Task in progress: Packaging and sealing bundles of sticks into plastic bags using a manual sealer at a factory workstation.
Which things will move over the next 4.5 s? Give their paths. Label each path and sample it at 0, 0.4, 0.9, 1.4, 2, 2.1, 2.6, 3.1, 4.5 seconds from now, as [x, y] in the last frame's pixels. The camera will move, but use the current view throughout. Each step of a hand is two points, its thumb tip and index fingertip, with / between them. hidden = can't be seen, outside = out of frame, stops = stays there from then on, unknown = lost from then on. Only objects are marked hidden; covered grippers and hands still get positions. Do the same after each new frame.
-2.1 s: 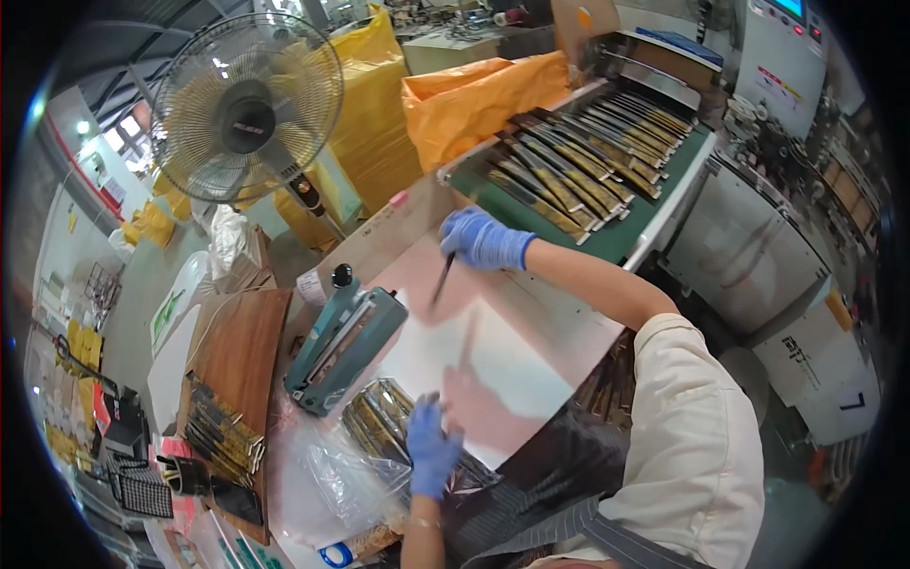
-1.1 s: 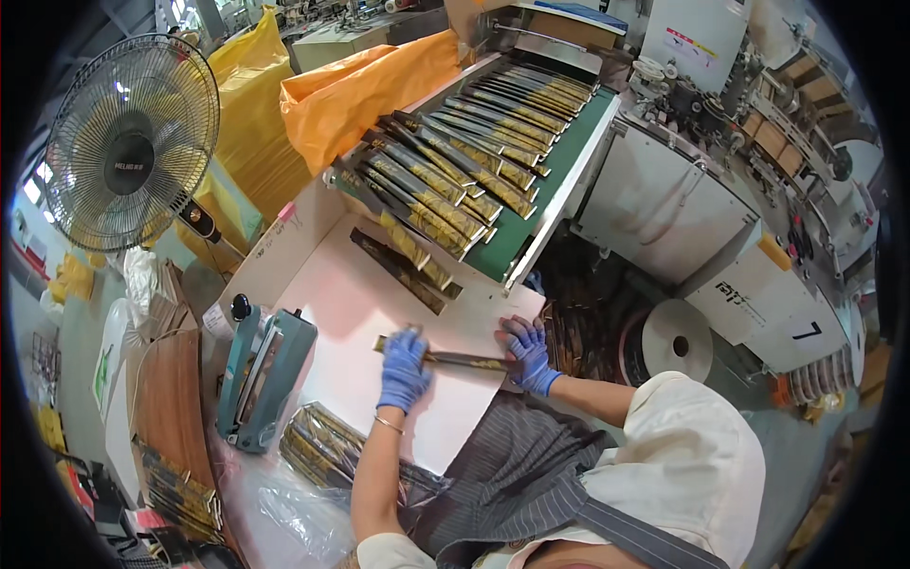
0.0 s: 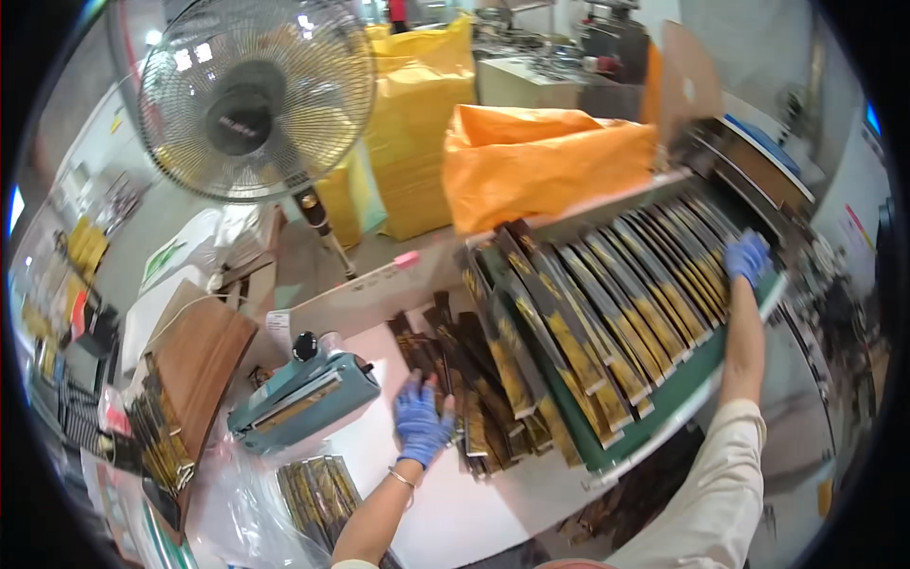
bundle of black and gold stick packets: [604, 313] [583, 313] [580, 327] [504, 384] [421, 451] [426, 517] outside outside outside
clear plastic bag: [249, 512] [249, 512] [249, 512] [249, 512] [249, 512] [249, 512] [249, 512] [249, 512] outside
left hand: [448, 401]/[431, 378] [448, 400]/[445, 390] [443, 405]/[429, 388] [440, 379]/[427, 372] [432, 426]/[406, 397] [438, 492]/[418, 457] outside/[364, 519] outside/[349, 522] outside
right hand: [728, 234]/[743, 233] [713, 232]/[722, 226] [726, 231]/[736, 228] [617, 296]/[614, 289] [430, 404]/[454, 392] [441, 479]/[439, 477] outside/[414, 521] outside/[339, 562] outside

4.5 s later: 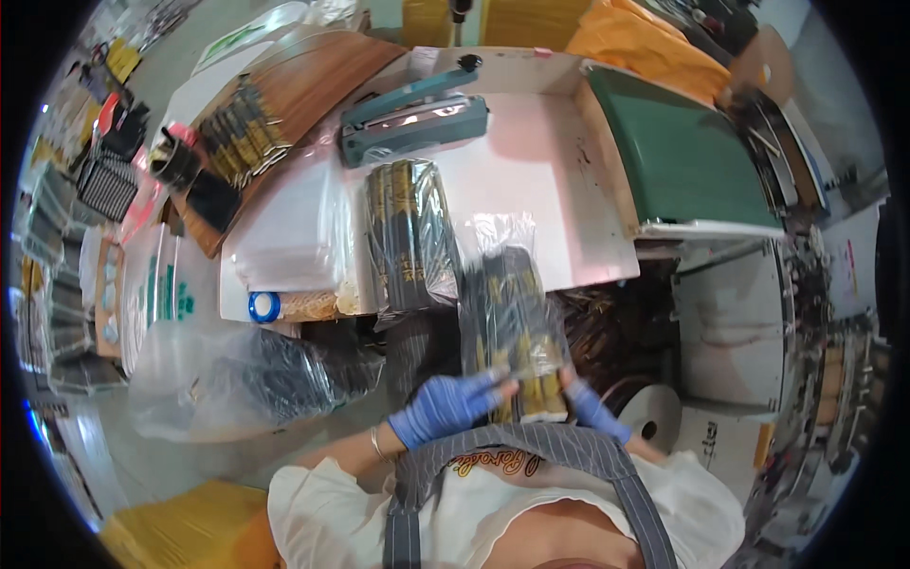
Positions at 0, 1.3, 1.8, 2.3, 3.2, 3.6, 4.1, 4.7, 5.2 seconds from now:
teal manual heat sealer: [415, 121] [390, 124] [398, 126] [421, 123] stops
bagged bundle of black and gold sticks: [411, 235] [411, 235] [411, 235] [376, 251] [108, 430] [234, 402] hidden hidden hidden
bundle of black and gold stick packets: [515, 334] [472, 187] [427, 200] [377, 230] [106, 418] [231, 400] [228, 379] stops
clear plastic bag: [509, 306] [474, 187] [426, 199] [375, 223] [99, 416] [228, 401] [228, 379] stops
clear plastic bag: hidden hidden hidden hidden hidden hidden [297, 234] [320, 216] [345, 224]
large translucent plastic sack: [235, 378] [235, 378] [235, 378] [235, 378] [275, 373] [262, 391] [227, 392] stops
left hand: [478, 380]/[510, 365] [453, 152]/[448, 152] [400, 168]/[397, 163] [371, 236]/[368, 225] [164, 429]/[152, 419] [183, 435]/[158, 409] [290, 231]/[285, 224] [326, 231]/[325, 238] [319, 236]/[314, 221]
right hand: [562, 366]/[543, 341] [439, 49]/[442, 44] [460, 80]/[457, 78] [401, 226]/[425, 215] [149, 413]/[102, 369] [240, 407]/[214, 375] [460, 266]/[454, 261] [381, 231]/[386, 234] [410, 244]/[416, 254]

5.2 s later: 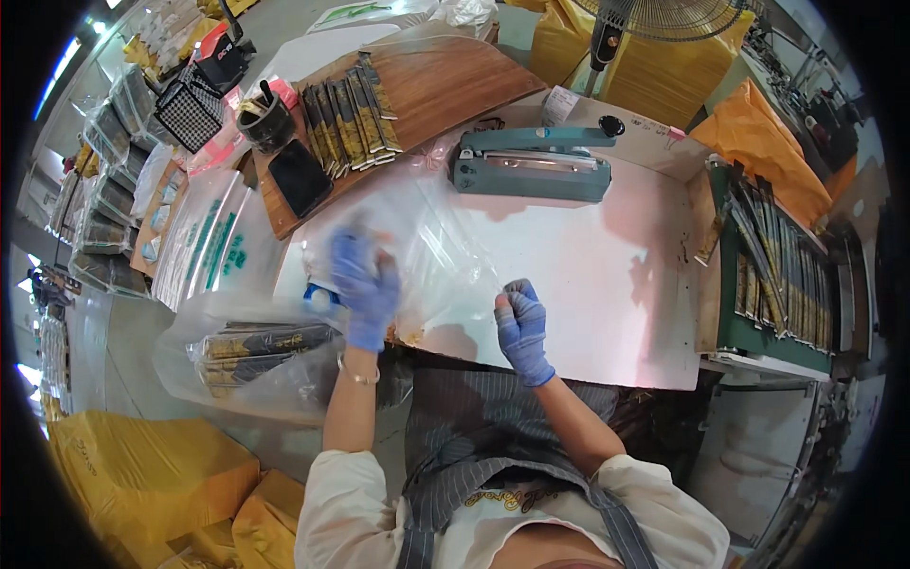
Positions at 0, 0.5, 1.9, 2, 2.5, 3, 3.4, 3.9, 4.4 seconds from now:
bundle of black and gold stick packets: [778, 263] [778, 263] [768, 280] [769, 275] [778, 284] [774, 279] [698, 285] [647, 439] [754, 357]
clear plastic bag: [434, 253] [410, 246] [429, 251] stops
left hand: [402, 257]/[401, 240] [427, 280]/[424, 230] [654, 245]/[651, 217] [664, 244]/[657, 216] [672, 257]/[667, 229] [696, 253]/[683, 226] [678, 252]/[642, 218] [612, 447]/[600, 400] [623, 415]/[668, 310]
right hand: [496, 299]/[497, 310] [461, 275]/[479, 233] [821, 308]/[825, 317] [816, 303]/[818, 309] [824, 308]/[830, 317] [795, 264]/[797, 259] [719, 245]/[724, 249] [632, 437]/[631, 409] [667, 422]/[725, 309]

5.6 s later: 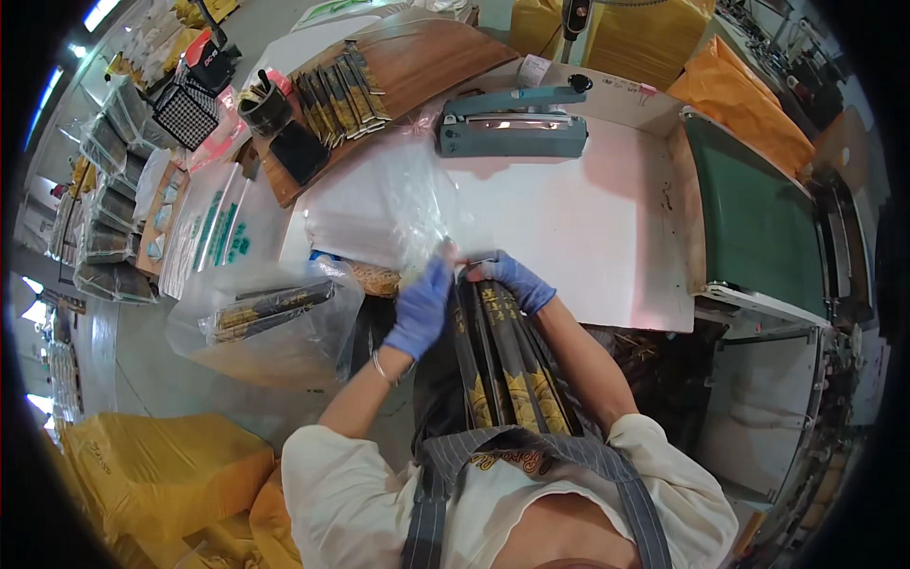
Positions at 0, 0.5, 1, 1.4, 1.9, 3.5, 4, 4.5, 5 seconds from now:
bundle of black and gold stick packets: [509, 358] [548, 350] [573, 164] [602, 181] [571, 227] [487, 231] [496, 258] stops
clear plastic bag: [424, 206] [551, 321] [568, 164] [600, 179] [574, 207] [489, 226] [496, 252] stops
clear plastic bag: hidden hidden hidden hidden hidden [389, 211] [403, 186] [399, 194] [439, 190]
left hand: [434, 280]/[450, 246] [526, 388]/[550, 377] [506, 109]/[506, 106] [541, 114]/[548, 123] [590, 226]/[578, 184] [360, 214]/[361, 200] [397, 180]/[395, 189] [429, 206]/[421, 189] [448, 248]/[453, 216]
right hand: [473, 271]/[460, 268] [579, 385]/[570, 364] [664, 187]/[677, 184] [685, 182]/[703, 161] [577, 103]/[591, 106] [477, 242]/[486, 213] [471, 208]/[470, 208] [463, 232]/[466, 234] [540, 176]/[574, 146]

